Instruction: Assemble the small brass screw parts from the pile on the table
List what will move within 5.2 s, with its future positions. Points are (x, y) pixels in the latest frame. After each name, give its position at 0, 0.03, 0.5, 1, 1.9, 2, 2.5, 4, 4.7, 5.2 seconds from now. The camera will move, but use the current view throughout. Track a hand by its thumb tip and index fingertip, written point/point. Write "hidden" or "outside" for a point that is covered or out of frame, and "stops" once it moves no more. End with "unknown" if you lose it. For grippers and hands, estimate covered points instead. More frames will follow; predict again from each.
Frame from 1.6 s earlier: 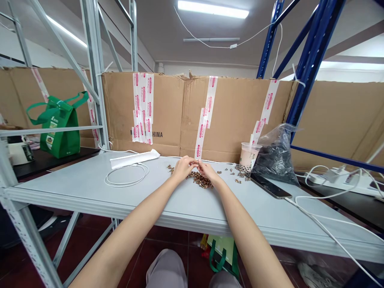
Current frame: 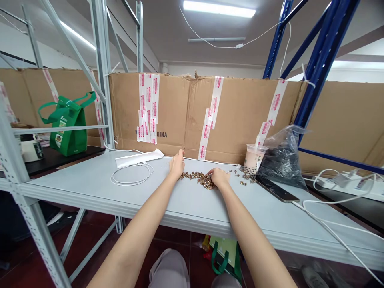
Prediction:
small brass screw: hidden hidden hidden (209, 175) (207, 162) (207, 162) (204, 162) stops
left hand: (182, 163)/(185, 154) (182, 163)/(185, 155) (182, 155)/(183, 155) (175, 159)/(173, 162) (163, 172)/(162, 172) (164, 170)/(163, 171) (200, 162)/(201, 164) (203, 163)/(203, 161) stops
right hand: (214, 174)/(209, 174) (214, 174)/(209, 175) (221, 172)/(219, 170) (210, 178)/(209, 177) (209, 160)/(208, 158) (208, 160)/(207, 157) (207, 161)/(205, 158) (203, 162)/(204, 161) (205, 162)/(205, 162) (205, 159)/(207, 168)

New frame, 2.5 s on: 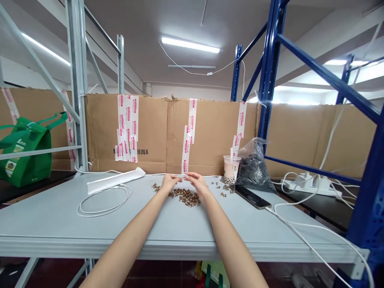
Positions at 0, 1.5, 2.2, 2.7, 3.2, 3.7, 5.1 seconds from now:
right hand: (187, 176)/(185, 173) (183, 178)/(184, 176) (184, 177)/(186, 177) (185, 175)/(187, 183) (186, 174)/(188, 184) (185, 174)/(186, 181) (185, 176)/(185, 182)

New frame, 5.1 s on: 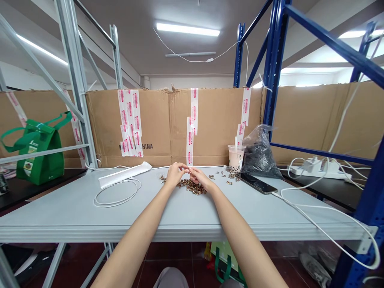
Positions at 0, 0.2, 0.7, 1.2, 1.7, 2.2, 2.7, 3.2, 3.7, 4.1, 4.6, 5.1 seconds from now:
small brass screw: hidden hidden hidden hidden hidden hidden (180, 182) (182, 180) (182, 178) (184, 176) (185, 175) (187, 175)
small brass nut: hidden hidden hidden hidden hidden hidden hidden hidden (174, 171) (181, 173) (183, 173) (185, 175)
left hand: (189, 170)/(189, 169) (190, 171)/(190, 169) (189, 172)/(190, 170) (169, 174)/(169, 171) (160, 176)/(161, 175) (160, 175)/(161, 176) (160, 175)/(162, 176) (161, 175)/(164, 177) (172, 173)/(174, 172) (182, 174)/(183, 172) (184, 175)/(184, 172) (186, 175)/(186, 175)
right hand: (190, 167)/(191, 174) (190, 167)/(192, 173) (189, 168)/(189, 175) (212, 173)/(212, 172) (179, 187)/(172, 185) (175, 192)/(174, 191) (181, 181)/(183, 180) (183, 180)/(184, 179) (183, 179)/(185, 179) (185, 177)/(186, 178) (187, 176)/(186, 176) (187, 172)/(187, 176)

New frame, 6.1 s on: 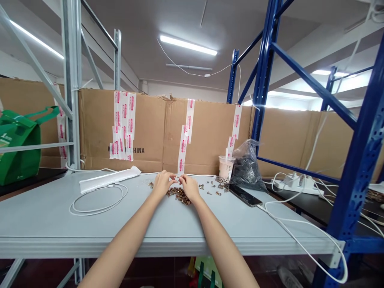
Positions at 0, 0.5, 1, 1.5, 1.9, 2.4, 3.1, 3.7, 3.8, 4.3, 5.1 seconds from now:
left hand: (178, 180)/(177, 178) (179, 180)/(180, 180) (179, 179)/(180, 176) (179, 181)/(180, 176) (179, 181)/(182, 170) (177, 181)/(182, 170) (177, 181)/(181, 171) (178, 180)/(180, 172) stops

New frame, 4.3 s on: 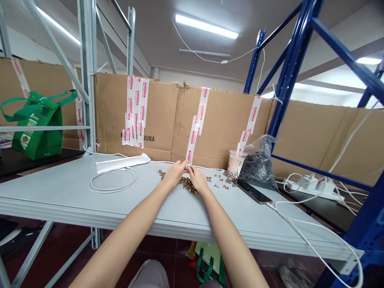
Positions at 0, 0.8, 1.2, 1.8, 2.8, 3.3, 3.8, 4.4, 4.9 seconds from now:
small brass screw: hidden hidden hidden hidden hidden (175, 186) (172, 188) (178, 180) (178, 179)
left hand: (188, 170)/(191, 162) (185, 169)/(189, 164) (187, 169)/(190, 165) (187, 169)/(190, 165) (164, 170)/(166, 170) (164, 172)/(165, 171) (160, 169)/(162, 169) (155, 170)/(157, 168) unknown
right hand: (189, 167)/(188, 171) (188, 168)/(187, 173) (188, 168)/(188, 172) (190, 166)/(188, 173) (196, 174)/(194, 171) (179, 185)/(176, 182) (175, 190)/(173, 186) (180, 180)/(180, 180) (182, 180)/(181, 179)

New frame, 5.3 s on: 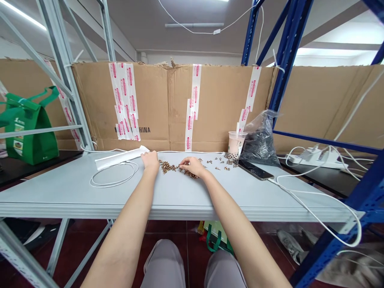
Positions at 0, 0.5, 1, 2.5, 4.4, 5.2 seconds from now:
small brass screw: (178, 167) (181, 161) (180, 160) (184, 156) stops
left hand: (156, 158)/(157, 157) (180, 160)/(177, 157) (181, 160)/(177, 157) (184, 158)/(184, 156) stops
right hand: (180, 167)/(180, 167) (182, 161)/(182, 162) (182, 161)/(182, 160) (185, 155)/(187, 158) (185, 156)/(185, 161) (186, 154)/(189, 162)

